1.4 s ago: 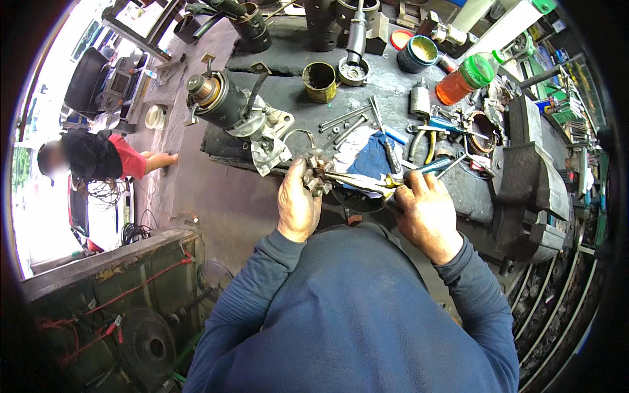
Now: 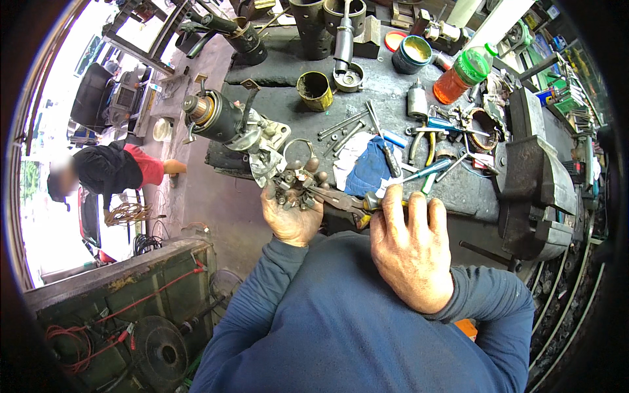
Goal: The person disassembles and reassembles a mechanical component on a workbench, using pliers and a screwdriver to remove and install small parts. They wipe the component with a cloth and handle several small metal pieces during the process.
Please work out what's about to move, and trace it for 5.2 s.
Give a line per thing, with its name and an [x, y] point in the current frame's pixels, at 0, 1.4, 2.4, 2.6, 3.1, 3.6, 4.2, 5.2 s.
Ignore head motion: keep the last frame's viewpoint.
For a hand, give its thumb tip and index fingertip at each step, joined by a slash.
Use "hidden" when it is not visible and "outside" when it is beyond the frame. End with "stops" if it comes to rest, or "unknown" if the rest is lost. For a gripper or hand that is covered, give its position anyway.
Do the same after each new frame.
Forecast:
round metal brush holder plate: [296, 189] [304, 190] [313, 188] [311, 190] [316, 189] [314, 186] [315, 177] [318, 183]
yellow-handled needle-nose pliers: [358, 206] [388, 193] [372, 195] [371, 199] [370, 199] [364, 205] [368, 202] [373, 196]
left hand: [261, 182]/[292, 163] [282, 171]/[307, 171] [297, 176]/[311, 166] [300, 176]/[314, 167] [299, 173]/[316, 169] [295, 169]/[310, 166] [300, 161]/[316, 158] [307, 168]/[317, 169]
right hand: [381, 228]/[392, 205] [399, 214]/[402, 202] [395, 210]/[392, 198] [392, 213]/[386, 200] [389, 215]/[385, 201] [374, 226]/[374, 213] [377, 225]/[377, 210] [396, 211]/[393, 200]

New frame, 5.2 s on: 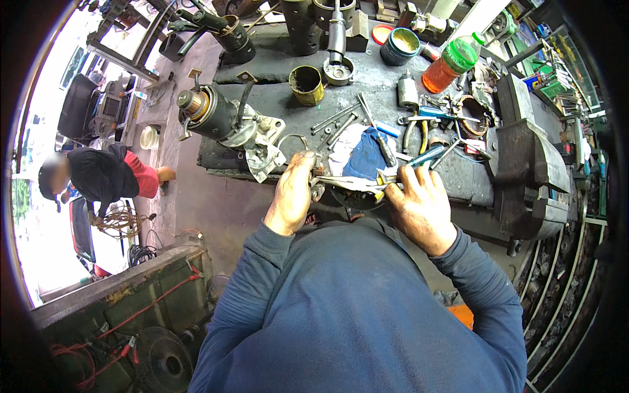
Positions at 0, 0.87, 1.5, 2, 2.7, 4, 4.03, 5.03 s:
round metal brush holder plate: [316, 177] [309, 179] [322, 182] [322, 180] [316, 178] [330, 175] [331, 174] [318, 168]
yellow-handled needle-nose pliers: [371, 186] [367, 175] [375, 175] [376, 171] [379, 172] [394, 176] [394, 175] [387, 181]
left hand: [304, 162]/[313, 163] [294, 154]/[311, 163] [310, 154]/[327, 161] [309, 152]/[326, 159] [297, 153]/[318, 164] [306, 151]/[326, 159] [305, 151]/[326, 158] [312, 174]/[319, 145]
right hand: [396, 199]/[392, 188] [395, 184]/[398, 174] [404, 179]/[405, 168] [404, 174]/[405, 167] [408, 179]/[408, 172] [422, 192]/[423, 184] [422, 191]/[423, 184] [404, 204]/[405, 194]

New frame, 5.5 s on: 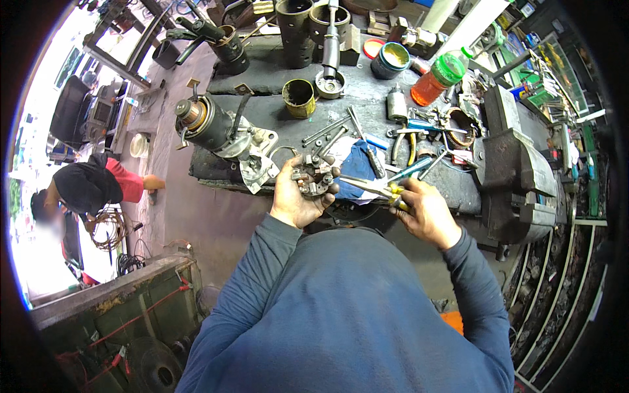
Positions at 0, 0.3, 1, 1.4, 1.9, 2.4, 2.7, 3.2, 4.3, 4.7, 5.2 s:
round metal brush holder plate: [313, 176] [323, 175] [321, 183] [322, 191] [346, 180] [343, 198] [325, 217] [278, 229] [287, 198] [287, 191] [276, 191]
yellow-handled needle-nose pliers: [385, 191] [394, 183] [409, 144] [393, 148] stops
left hand: [299, 156]/[328, 160] [305, 155]/[331, 158] [302, 164]/[326, 160] [301, 168]/[325, 176] [325, 169]/[343, 166] [336, 210]/[334, 198] [328, 232]/[318, 215] [260, 234]/[276, 226] [278, 209]/[287, 194] [263, 192]/[289, 183] [253, 193]/[276, 191]
right hand: [395, 214]/[396, 201] [409, 200]/[405, 185] [425, 161]/[425, 149] [405, 159]/[408, 144] [356, 192]/[354, 171] [352, 206]/[346, 183] [335, 220]/[328, 198] [285, 236]/[283, 211] [297, 200]/[293, 180] [301, 180]/[293, 170] [286, 179]/[281, 172]

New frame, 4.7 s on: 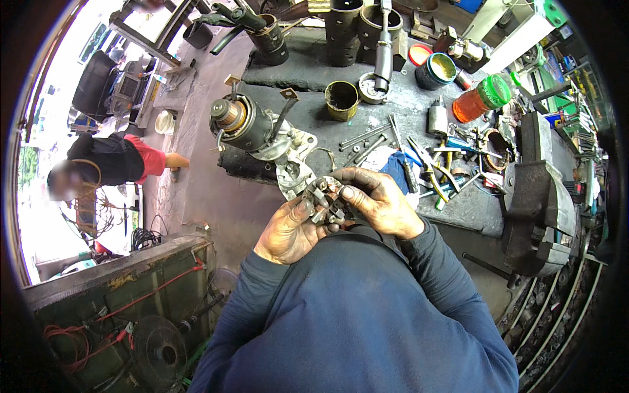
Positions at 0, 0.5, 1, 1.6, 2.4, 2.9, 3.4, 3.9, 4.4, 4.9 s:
round metal brush holder plate: [325, 200] [314, 199] [312, 193] [316, 192] [318, 183] [317, 184] [271, 203] [237, 105] [220, 89] [207, 98]
left hand: [301, 200]/[328, 192] [289, 199]/[313, 199] [282, 188]/[313, 190] [285, 185]/[314, 188] [298, 199]/[315, 177] [296, 201]/[316, 179] [261, 235]/[265, 203] [227, 126]/[226, 88] [210, 116]/[215, 82] [191, 122]/[204, 83]
right hand: [341, 192]/[333, 178] [326, 189]/[320, 178] [323, 177]/[317, 175] [319, 173]/[307, 172] [333, 188]/[327, 158] [335, 189]/[327, 159] [281, 207]/[263, 172] [260, 116]/[244, 87] [232, 117]/[223, 78] [213, 116]/[215, 78]

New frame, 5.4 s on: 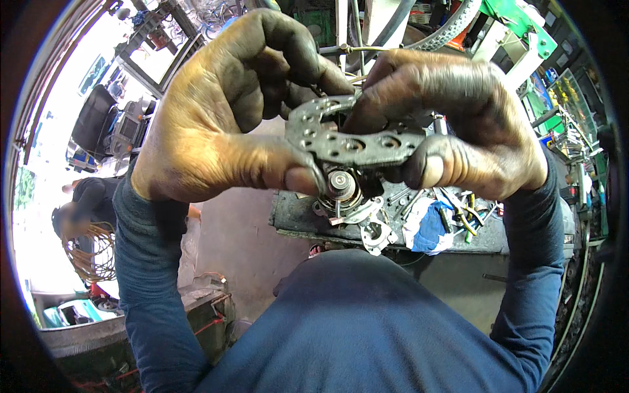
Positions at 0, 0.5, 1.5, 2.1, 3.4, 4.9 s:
round metal brush holder plate: [352, 133] [393, 307] [344, 175] [340, 177] [340, 179] [345, 184]
left hand: [309, 209]/[317, 68] [283, 260]/[332, 112] [315, 204]/[335, 180] [322, 203]/[334, 184] [315, 206]/[332, 187] [361, 215]/[337, 190]
right hand: [410, 234]/[360, 116] [432, 290]/[377, 126] [371, 203]/[350, 181] [368, 205]/[345, 181] [372, 201]/[350, 178] [379, 197]/[360, 183]

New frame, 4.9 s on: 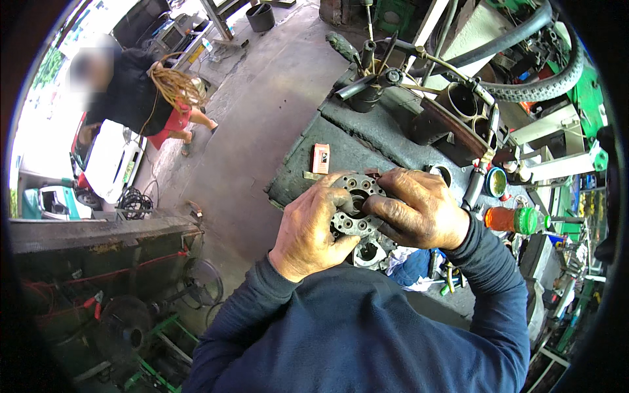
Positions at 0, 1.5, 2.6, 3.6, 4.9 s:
left hand: [358, 230]/[345, 198] [346, 234]/[352, 167] [323, 226]/[312, 202] [335, 243]/[338, 227] [297, 191]/[283, 197]
right hand: [384, 224]/[372, 203] [379, 219]/[380, 178] [426, 211]/[430, 195] [376, 298]/[381, 293] [441, 249]/[455, 240]

